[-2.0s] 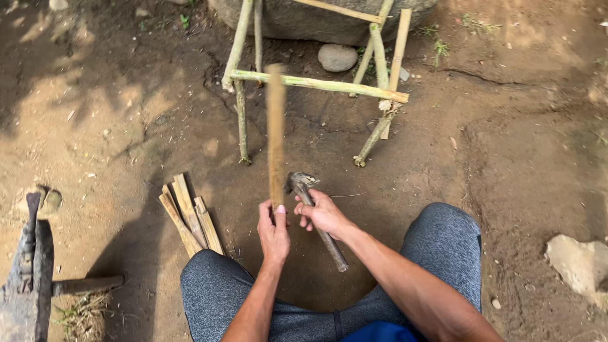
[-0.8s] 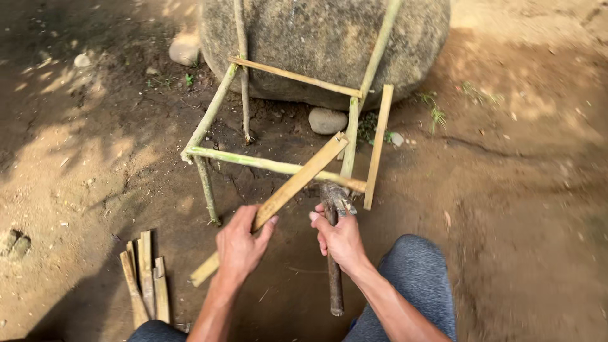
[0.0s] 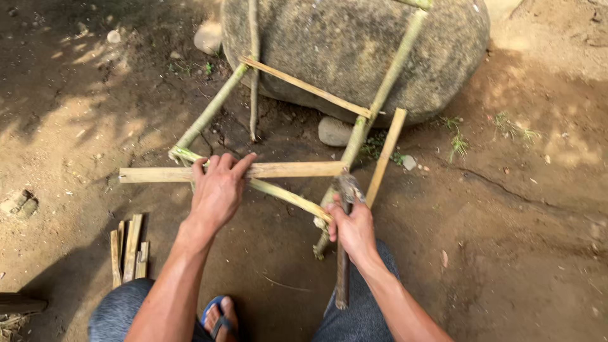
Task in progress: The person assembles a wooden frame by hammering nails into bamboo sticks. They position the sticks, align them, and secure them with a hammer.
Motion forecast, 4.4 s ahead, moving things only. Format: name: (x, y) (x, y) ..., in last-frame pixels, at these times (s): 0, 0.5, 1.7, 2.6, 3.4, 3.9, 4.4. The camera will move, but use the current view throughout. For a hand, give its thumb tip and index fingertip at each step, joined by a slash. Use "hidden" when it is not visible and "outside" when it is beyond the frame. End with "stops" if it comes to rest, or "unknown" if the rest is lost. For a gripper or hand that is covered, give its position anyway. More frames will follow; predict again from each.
claw hammer: (345, 233) (338, 210) (332, 209) (331, 204) (329, 209) (335, 211) (335, 236)
flat bamboo slat with a node: (233, 172) (239, 149) (246, 155) (242, 151) (242, 150) (236, 158) (235, 154)
chair frame of green sticks: (306, 87) (290, 84) (269, 66) (257, 52) stops
left hand: (243, 178)/(252, 155) (233, 148)/(250, 134) (250, 163)/(258, 146) (272, 160)/(280, 154) (268, 165)/(280, 156) (262, 175)/(274, 164) (280, 179)/(288, 167)
right hand: (332, 207)/(334, 201) (333, 181)/(338, 175) (330, 182)/(331, 181) (336, 177)/(337, 173) (328, 182)/(329, 178) (340, 180)/(342, 177) (331, 201)/(331, 200)

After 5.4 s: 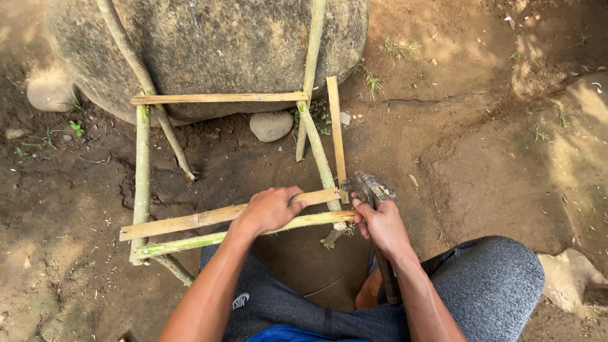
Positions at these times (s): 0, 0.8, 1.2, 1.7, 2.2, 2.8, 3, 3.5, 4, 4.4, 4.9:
claw hammer: (379, 228) (377, 231) (378, 236) (320, 234) (305, 280) (307, 280) (318, 282) (314, 284) (314, 281) (320, 276) (316, 275)
chair frame of green sticks: (220, 98) (220, 98) (220, 98) (220, 98) (221, 101) (229, 105) (225, 103) (222, 108) (232, 111) (237, 102) (233, 102)
left hand: (308, 201)/(303, 192) (320, 190)/(318, 181) (319, 240)/(326, 235) (336, 243)/(329, 221) (288, 249)/(310, 261) (284, 239)/(303, 244) (304, 243)/(320, 250) (294, 234)/(310, 239) (285, 236)/(303, 239) (294, 236)/(312, 239) (292, 229)/(308, 234)
right hand: (359, 202)/(354, 208) (365, 200)/(359, 196) (380, 203)/(372, 203) (346, 248)/(339, 222) (368, 198)/(349, 196) (363, 208)/(346, 188) (367, 205)/(349, 186) (369, 204)/(351, 188) (378, 203)/(359, 188) stops

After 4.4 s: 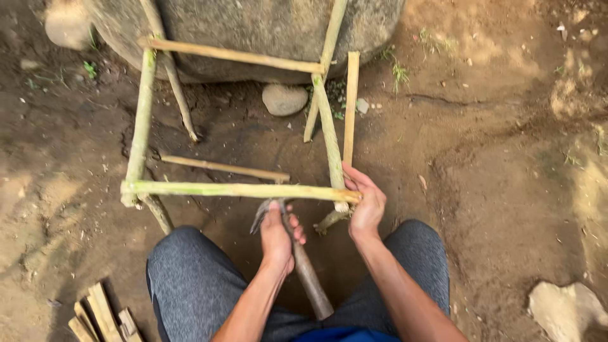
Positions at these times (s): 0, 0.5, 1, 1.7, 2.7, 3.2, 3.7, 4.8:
claw hammer: (294, 249) (290, 246) (307, 254) (265, 249) (178, 160) (170, 150) (180, 162) (186, 160)
chair frame of green sticks: (232, 55) (228, 54) (227, 55) (207, 60) (166, 47) (165, 38) (173, 45) (179, 56)
left hand: (273, 204)/(292, 211) (272, 197)/(289, 206) (296, 204)/(311, 215) (244, 212)/(257, 215) (163, 177)/(125, 151) (162, 179)/(132, 155) (164, 180)/(136, 161) (142, 165)/(157, 167)
right hand: (364, 184)/(347, 166) (362, 184)/(346, 166) (363, 180)/(349, 165) (337, 181)/(338, 169) (149, 160)/(163, 152) (152, 162)/(170, 148) (156, 174)/(167, 161) (156, 163)/(164, 162)

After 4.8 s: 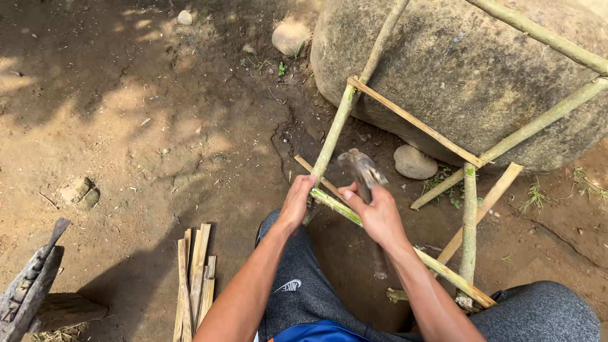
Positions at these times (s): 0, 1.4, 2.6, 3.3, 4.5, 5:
claw hammer: (368, 201) (356, 199) (360, 202) (358, 200) (359, 196) (336, 198)
left hand: (311, 177)/(315, 181) (307, 177)/(315, 181) (301, 180)/(311, 181) (301, 180)/(310, 182) (295, 179)/(303, 191) (285, 198)/(288, 187)
right hand: (346, 191)/(347, 192) (336, 209)/(344, 201) (335, 198)/(342, 192) (338, 201)/(340, 191) (340, 193)/(361, 205) (328, 200)/(337, 184)

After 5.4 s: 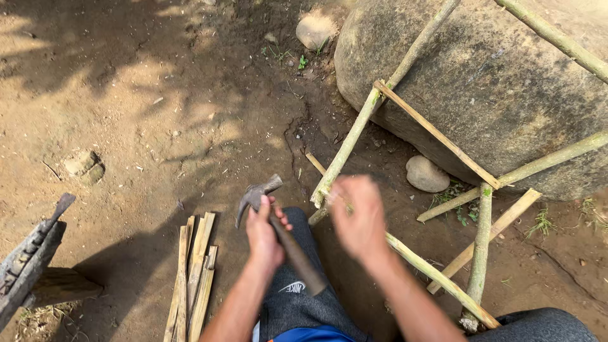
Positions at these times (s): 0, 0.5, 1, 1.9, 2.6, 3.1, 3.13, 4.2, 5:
claw hammer: (277, 228) (280, 238) (273, 230) (295, 200) (291, 199) (335, 218) (340, 222) (486, 286) (409, 303)
chair frame of green sticks: (437, 135) (431, 138) (433, 137) (439, 127) (449, 135) (444, 137) (444, 137) (444, 137) (460, 149)
left hand: (262, 195)/(274, 199) (290, 192)/(295, 213) (284, 189)/(287, 209) (316, 171)/(310, 174) (316, 169)/(307, 174) (355, 190)/(353, 190) (360, 193)/(358, 194) (465, 266)/(476, 244) (484, 313)/(493, 298)
right hand: (332, 194)/(337, 180) (341, 171)/(343, 164) (344, 177)/(346, 163) (364, 226)/(370, 228) (363, 223)/(371, 223) (381, 216)/(380, 211) (384, 217)/(383, 211) (478, 270)/(467, 265) (405, 314)/(414, 296)

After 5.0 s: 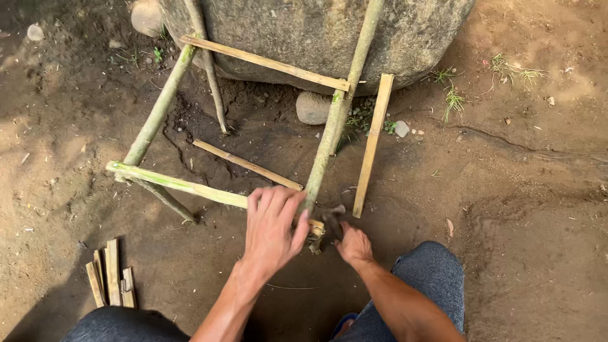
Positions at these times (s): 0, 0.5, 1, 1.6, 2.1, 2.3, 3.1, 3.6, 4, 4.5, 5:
claw hammer: (337, 231) (345, 245) stops
flat bamboo slat: (372, 145) (372, 145) (376, 155) (352, 149) (247, 169) (229, 182) (197, 194) (212, 194) (215, 192) (213, 191) (201, 165)
left hand: (304, 215)/(302, 197) (312, 254)/(315, 246) (301, 245)/(304, 239) (333, 189)/(320, 172) (285, 177)/(280, 182) (257, 181)/(256, 190) (262, 182)/(251, 184) (266, 185)/(253, 187) (272, 188)/(254, 183) (270, 188)/(254, 188) (269, 182)/(254, 170)
right hand: (336, 243)/(343, 222) (352, 209)/(358, 198) (360, 190)/(361, 183) (361, 193)/(352, 171) (332, 217)/(328, 219) (315, 203)/(318, 210) (293, 199)/(297, 195) (309, 202)/(316, 193) (313, 202)/(317, 208) (311, 203)/(316, 212) (321, 175)/(322, 186)

